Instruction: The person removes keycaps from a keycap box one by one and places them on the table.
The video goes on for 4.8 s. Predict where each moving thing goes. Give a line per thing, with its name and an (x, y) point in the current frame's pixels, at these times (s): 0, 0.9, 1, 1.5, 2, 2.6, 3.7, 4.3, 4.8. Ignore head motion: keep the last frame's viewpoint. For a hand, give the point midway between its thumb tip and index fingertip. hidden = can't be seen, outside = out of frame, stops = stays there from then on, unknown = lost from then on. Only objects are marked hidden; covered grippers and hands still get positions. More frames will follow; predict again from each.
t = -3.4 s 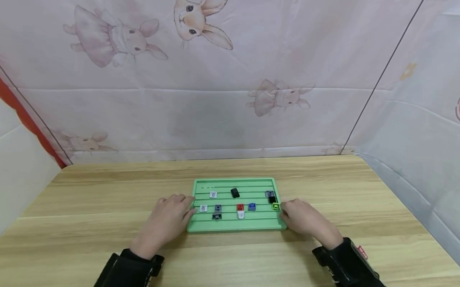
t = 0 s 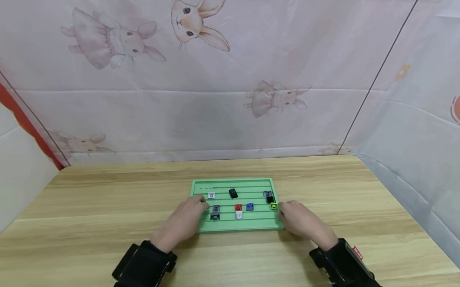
white keycap: hidden hidden hidden hidden (191, 232) (192, 242) stops
left hand: (200, 212) (190, 222) (189, 224) (189, 230) (191, 237) (191, 244) (192, 239) stops

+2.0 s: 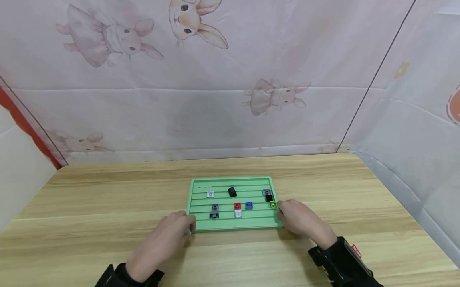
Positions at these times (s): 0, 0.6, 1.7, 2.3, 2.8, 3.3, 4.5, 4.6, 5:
white keycap: (190, 231) (191, 241) (190, 237) (191, 239) (191, 237) (190, 237) hidden hidden hidden
left hand: (190, 236) (190, 243) (191, 238) (190, 240) (191, 237) (189, 235) (211, 216) stops

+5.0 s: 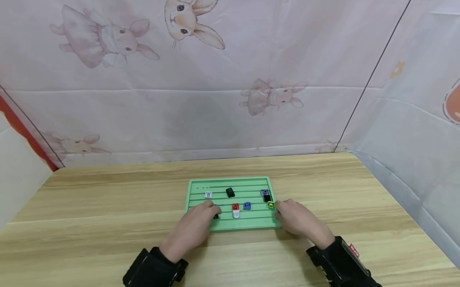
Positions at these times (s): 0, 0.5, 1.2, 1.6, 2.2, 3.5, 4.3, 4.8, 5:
wide dark gray keycap: (216, 217) (212, 217) hidden hidden hidden (199, 239) (197, 236) stops
left hand: (210, 215) (209, 215) (198, 227) (206, 239) (207, 245) (198, 239) (195, 236) (190, 237) (190, 236)

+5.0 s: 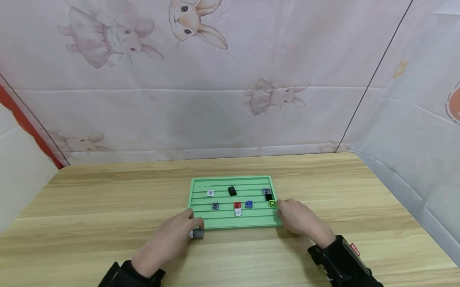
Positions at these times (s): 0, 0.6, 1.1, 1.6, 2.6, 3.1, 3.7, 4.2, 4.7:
left hand: (193, 233) (191, 232) (190, 233) (189, 235) (197, 225) (204, 214) (210, 205) stops

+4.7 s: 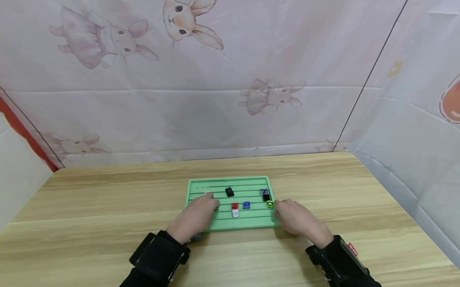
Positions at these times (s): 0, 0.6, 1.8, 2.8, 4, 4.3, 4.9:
left hand: (210, 209) (211, 208) (207, 224) (204, 230) (204, 234) (208, 235) (213, 244)

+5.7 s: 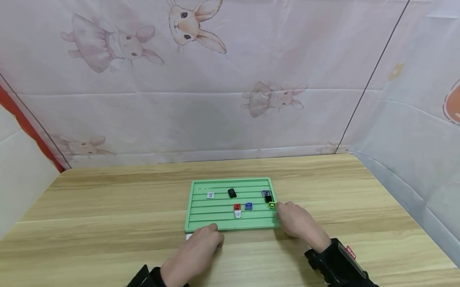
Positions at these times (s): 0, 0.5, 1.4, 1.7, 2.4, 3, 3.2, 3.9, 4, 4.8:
small gray keycap: hidden hidden (214, 248) (212, 245) (209, 239) (209, 238) (209, 237) (211, 237) (211, 237) (206, 235)
left hand: (216, 248) (216, 247) (214, 250) (210, 246) (205, 236) stops

